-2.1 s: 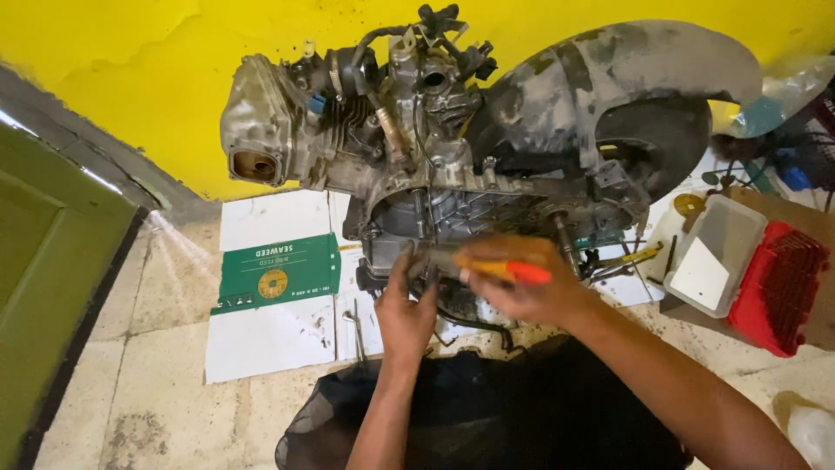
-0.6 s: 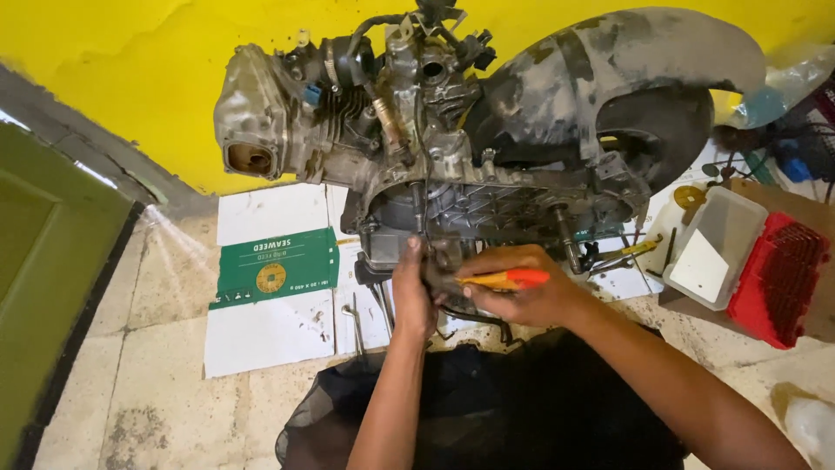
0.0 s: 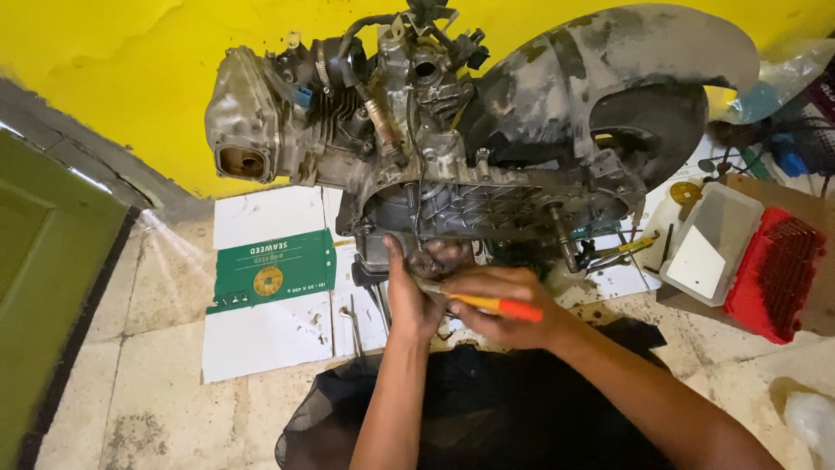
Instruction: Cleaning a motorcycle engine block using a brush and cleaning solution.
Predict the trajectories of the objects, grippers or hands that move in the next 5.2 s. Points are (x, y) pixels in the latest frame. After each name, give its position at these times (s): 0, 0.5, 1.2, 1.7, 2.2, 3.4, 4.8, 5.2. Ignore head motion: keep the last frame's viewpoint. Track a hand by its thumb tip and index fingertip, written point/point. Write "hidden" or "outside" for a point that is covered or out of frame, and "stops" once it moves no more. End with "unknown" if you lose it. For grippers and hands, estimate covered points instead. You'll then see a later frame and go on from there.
paintbrush with yellow and red handle: (480, 302) (492, 297) (503, 299) (492, 310) (493, 305) (485, 278) (506, 284) (513, 295)
black connector on a cable: (425, 266) (437, 263) (440, 266) (434, 259) (431, 259) (440, 269) (431, 261) (230, 109)
left hand: (381, 232)/(440, 235) (397, 238)/(444, 243) (411, 243)/(428, 250) (406, 238)/(435, 232) (403, 230)/(426, 236) (426, 236)/(447, 242) (431, 231)/(447, 241) (270, 87)/(270, 102)
right hand: (461, 304)/(445, 289) (469, 300)/(465, 283) (481, 295)/(481, 284) (466, 308)/(468, 293) (468, 304)/(470, 289) (464, 282)/(448, 268) (478, 283)/(470, 269) (487, 302)/(484, 281)

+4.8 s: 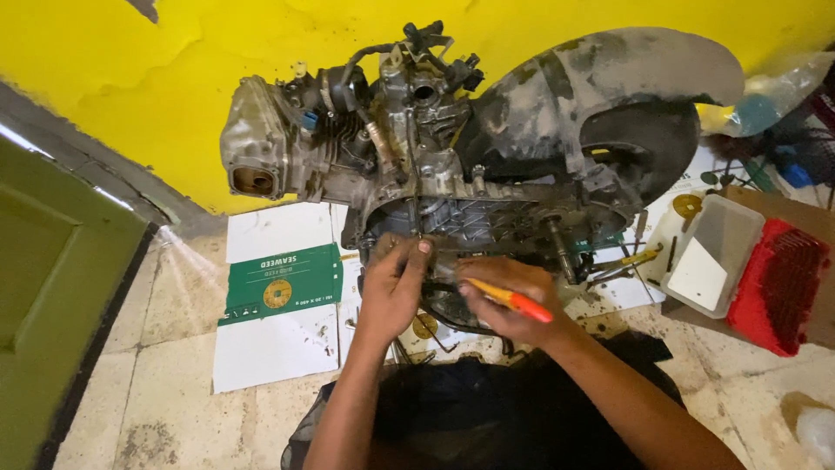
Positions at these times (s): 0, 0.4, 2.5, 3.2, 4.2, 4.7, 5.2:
paintbrush with yellow and red handle: (493, 291) (502, 303) (515, 346) (473, 331) (504, 315) stops
spray bottle of green cleaner: hidden hidden (573, 315) hidden (607, 293) (657, 267) (643, 239)
black connector on a cable: (423, 270) (232, 134) (229, 100) stops
left hand: (421, 242)/(438, 251) (268, 112)/(268, 126) (215, 134)/(196, 96) (387, 338)/(383, 326) (393, 332)/(390, 327) (401, 329)/(402, 325) (407, 333)/(405, 331)
right hand: (468, 291)/(460, 277) (479, 310)/(475, 289) (498, 355)/(498, 335) (484, 329)/(469, 320) (584, 285)/(608, 258) (626, 242)/(662, 191) (621, 195)/(639, 153)

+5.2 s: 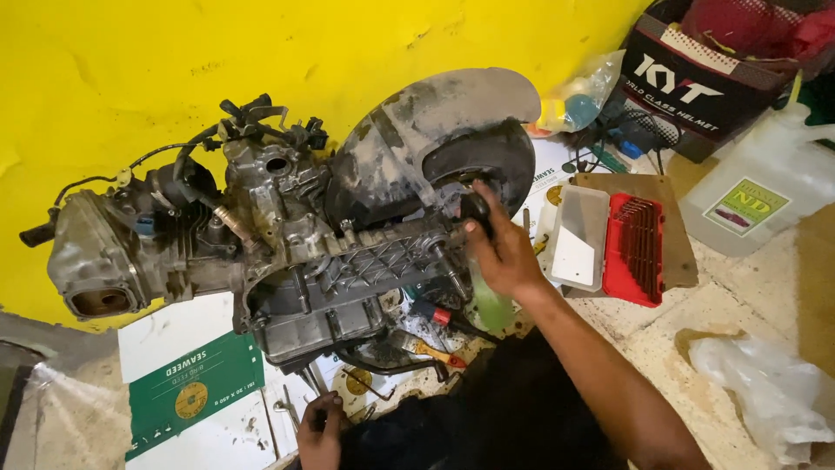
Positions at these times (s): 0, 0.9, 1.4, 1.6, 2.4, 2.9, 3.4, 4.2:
spray bottle of green cleaner: (487, 268) (474, 251) (460, 221) (461, 178) (513, 120) (481, 113) (447, 142) (443, 187)
left hand: (337, 403)/(337, 401) (368, 417)/(362, 406) (376, 422)/(373, 408) stops
right hand: (470, 226)/(474, 185) (462, 211)/(467, 172) (433, 171)/(433, 120) (423, 113)/(424, 69) (478, 57)/(479, 23) (430, 56)/(431, 26) (383, 92)/(383, 61) (379, 123)/(378, 82)

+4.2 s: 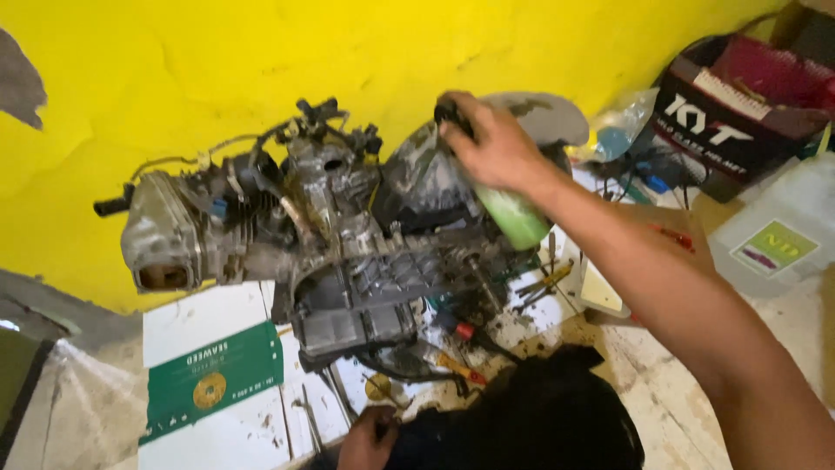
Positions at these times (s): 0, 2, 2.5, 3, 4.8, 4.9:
paintbrush with yellow and red handle: (451, 364) (451, 364) (451, 364) (451, 364) (518, 208) (532, 192)
spray bottle of green cleaner: (500, 189) (598, 143) (572, 209) (376, 420) hidden (351, 408)
right hand: (444, 128)/(444, 93) (564, 86)/(560, 59) (547, 195)/(542, 166) (410, 408)/(397, 383) (515, 213)/(516, 208) (517, 203)/(517, 197)

